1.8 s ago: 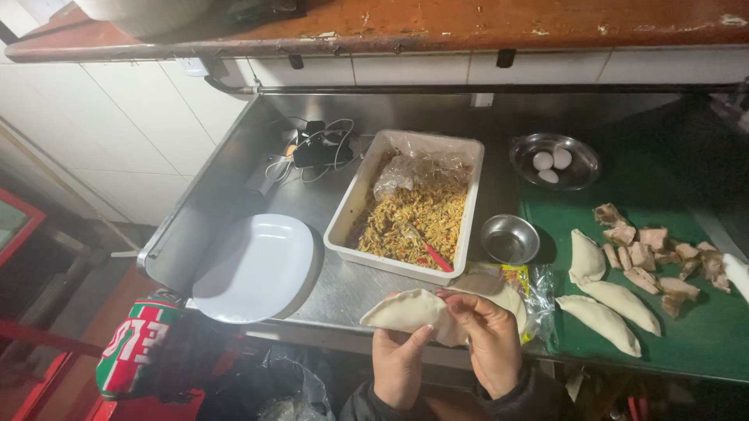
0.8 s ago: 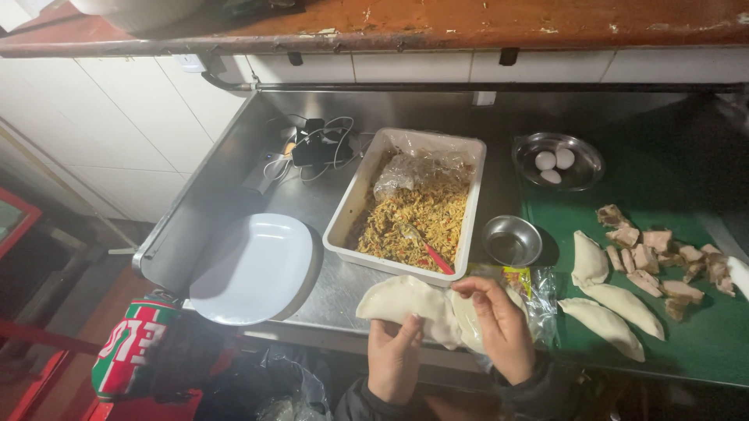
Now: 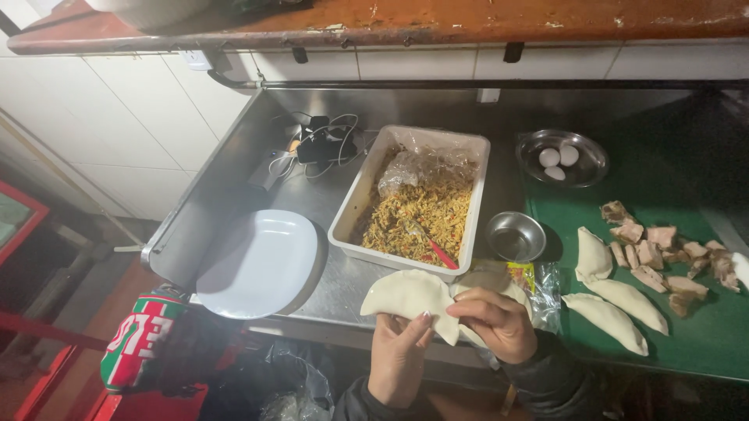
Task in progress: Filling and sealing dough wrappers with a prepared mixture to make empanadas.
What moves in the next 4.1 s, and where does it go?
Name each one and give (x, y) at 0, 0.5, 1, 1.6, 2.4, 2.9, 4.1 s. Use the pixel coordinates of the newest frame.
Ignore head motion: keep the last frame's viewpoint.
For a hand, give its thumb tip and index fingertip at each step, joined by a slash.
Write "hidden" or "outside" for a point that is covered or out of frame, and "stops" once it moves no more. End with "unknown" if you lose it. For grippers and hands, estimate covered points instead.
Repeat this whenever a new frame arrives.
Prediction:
folded empanada: (412, 298) (418, 301) (410, 295) (408, 299) (411, 305) (430, 311) (429, 329)
left hand: (426, 316)/(417, 291) (437, 328)/(421, 284) (422, 323)/(407, 283) (428, 326)/(410, 285) (441, 338)/(409, 281) (443, 337)/(429, 290) (445, 345)/(433, 302)
right hand: (460, 321)/(453, 308) (457, 328)/(455, 318) (449, 342)/(451, 327) (455, 331)/(447, 339) (465, 310)/(465, 314) (473, 304)/(464, 291) (465, 352)/(471, 337)

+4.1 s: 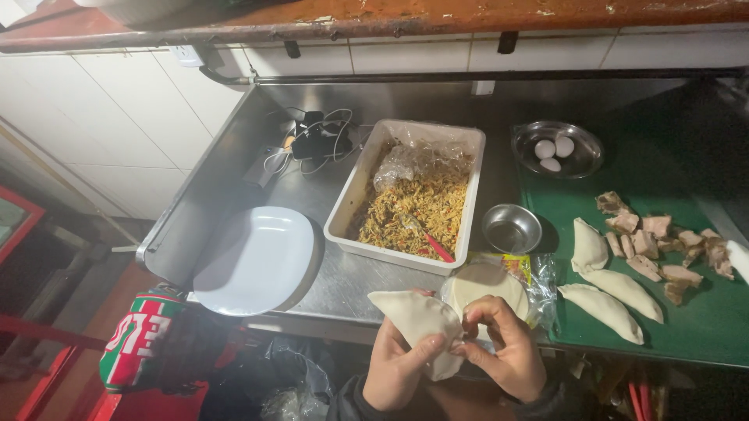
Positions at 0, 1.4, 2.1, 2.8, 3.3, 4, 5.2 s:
folded empanada: (424, 324) (433, 329) (452, 348) (452, 342) (449, 341) (455, 333) (460, 339)
left hand: (439, 340)/(427, 297) (444, 338)/(432, 296) (453, 351)/(452, 304) (466, 366)/(454, 303) (464, 364)/(452, 302) (465, 365)/(453, 336) (425, 345)/(419, 328)
right hand: (460, 346)/(465, 331) (462, 326)/(472, 332) (477, 337)/(475, 331) (470, 351)/(474, 344) (468, 345)/(475, 344) (454, 320)/(442, 299) (477, 355)/(463, 315)

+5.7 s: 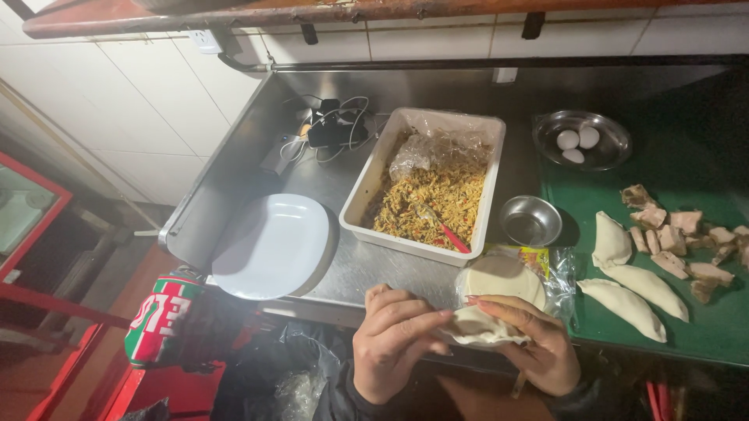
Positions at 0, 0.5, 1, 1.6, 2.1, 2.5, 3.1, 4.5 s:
folded empanada: (477, 326) (490, 327) (514, 326) (550, 338) (598, 237) (546, 200) (587, 207) (587, 207)
left hand: (445, 342)/(445, 319) (453, 337)/(451, 326) (486, 324)/(485, 315) (501, 318)/(509, 309) (522, 332)/(520, 312) (463, 334)/(462, 321) (489, 320)/(489, 304) (441, 330)/(440, 327)
right hand: (496, 347)/(482, 304) (495, 344)/(483, 304) (493, 342)/(489, 297) (545, 343)/(529, 339) (586, 248)/(572, 238) (535, 203)/(529, 199) (520, 323)/(526, 280) (494, 297)/(494, 296)

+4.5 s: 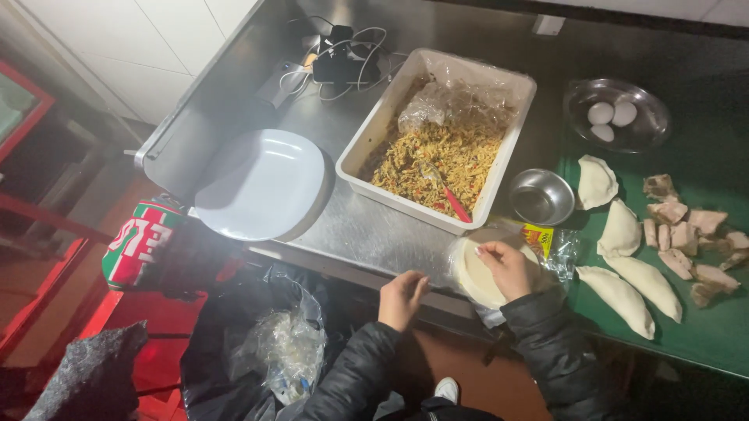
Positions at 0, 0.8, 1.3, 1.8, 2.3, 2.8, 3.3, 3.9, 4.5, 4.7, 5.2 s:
round dough wrapper: (486, 275) (486, 275) (486, 275) (486, 275) (486, 275) (486, 275) (499, 238) (510, 242) (486, 301) (471, 283) (505, 269)
clear plastic separator sheet: hidden hidden hidden hidden hidden hidden hidden (497, 252) (473, 321) (469, 308) (372, 227)
left hand: (421, 279)/(420, 275) (483, 300)/(502, 278) (483, 310)/(496, 281) (458, 299)/(470, 288) (489, 312)/(500, 293) (474, 293)/(475, 287) (481, 285)/(483, 273) (462, 234)/(463, 230) (461, 280)/(468, 272) (420, 285)/(425, 275) (333, 224)/(332, 210)
right hand: (479, 253)/(479, 252) (514, 303)/(512, 282) (512, 284)/(513, 278) (509, 295)/(508, 281) (504, 289)/(504, 285) (500, 279)/(503, 278) (498, 268)/(500, 266) (486, 301)/(474, 277) (499, 257)/(463, 256) (486, 258)/(454, 260) (549, 261)/(521, 248)

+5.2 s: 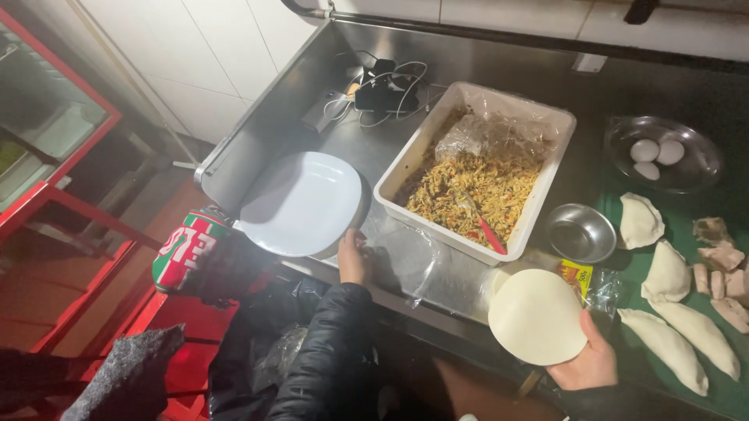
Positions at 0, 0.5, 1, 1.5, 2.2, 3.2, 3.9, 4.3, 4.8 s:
round dough wrapper: (537, 317) (510, 307) (455, 308) (456, 288) (487, 264) (465, 254) (451, 246) (445, 242) (452, 236)
left hand: (361, 252)/(361, 238) (373, 239)/(364, 233) (427, 253)/(494, 277) (419, 256)/(462, 257) (459, 245)/(488, 242) (437, 230)/(475, 223) (428, 232)/(454, 222) (420, 230)/(446, 217) (465, 246)/(456, 217)
right hand: (585, 310)/(554, 293) (555, 298)/(525, 283) (510, 261)/(508, 241) (557, 248)/(574, 233) (501, 356)/(471, 290) (573, 243)/(576, 232) (485, 265)/(482, 223) (481, 291)/(481, 248) (494, 271)/(499, 224)

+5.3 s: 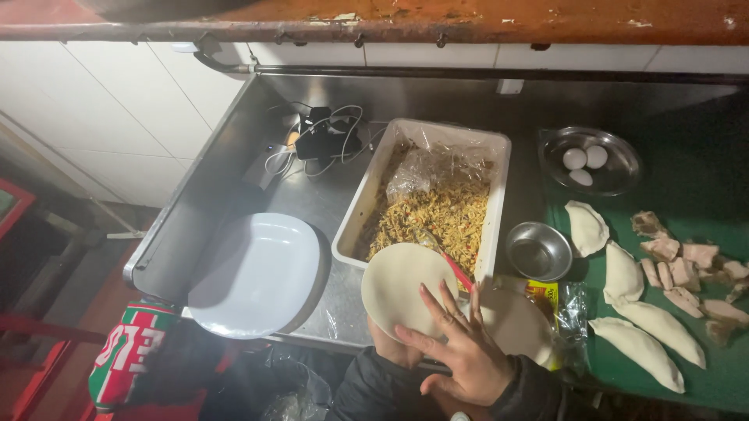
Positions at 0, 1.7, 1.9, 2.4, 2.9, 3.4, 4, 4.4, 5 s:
round dough wrapper: (408, 292) (412, 331) (432, 338) (428, 327) (449, 313) (427, 320) (326, 350) (329, 314) (359, 281)
red-handled spoon: (448, 260) (448, 260) (448, 260) (448, 260) (448, 260) (448, 260) (407, 254) (424, 233) (419, 239)
left hand: (378, 289)/(400, 267) (383, 319)/(406, 301) (410, 334)/(418, 311) (415, 317)/(428, 298) (419, 294)/(441, 275) (397, 298)/(429, 283) (300, 339)/(315, 322) (302, 308)/(320, 293) (325, 268)/(349, 254)

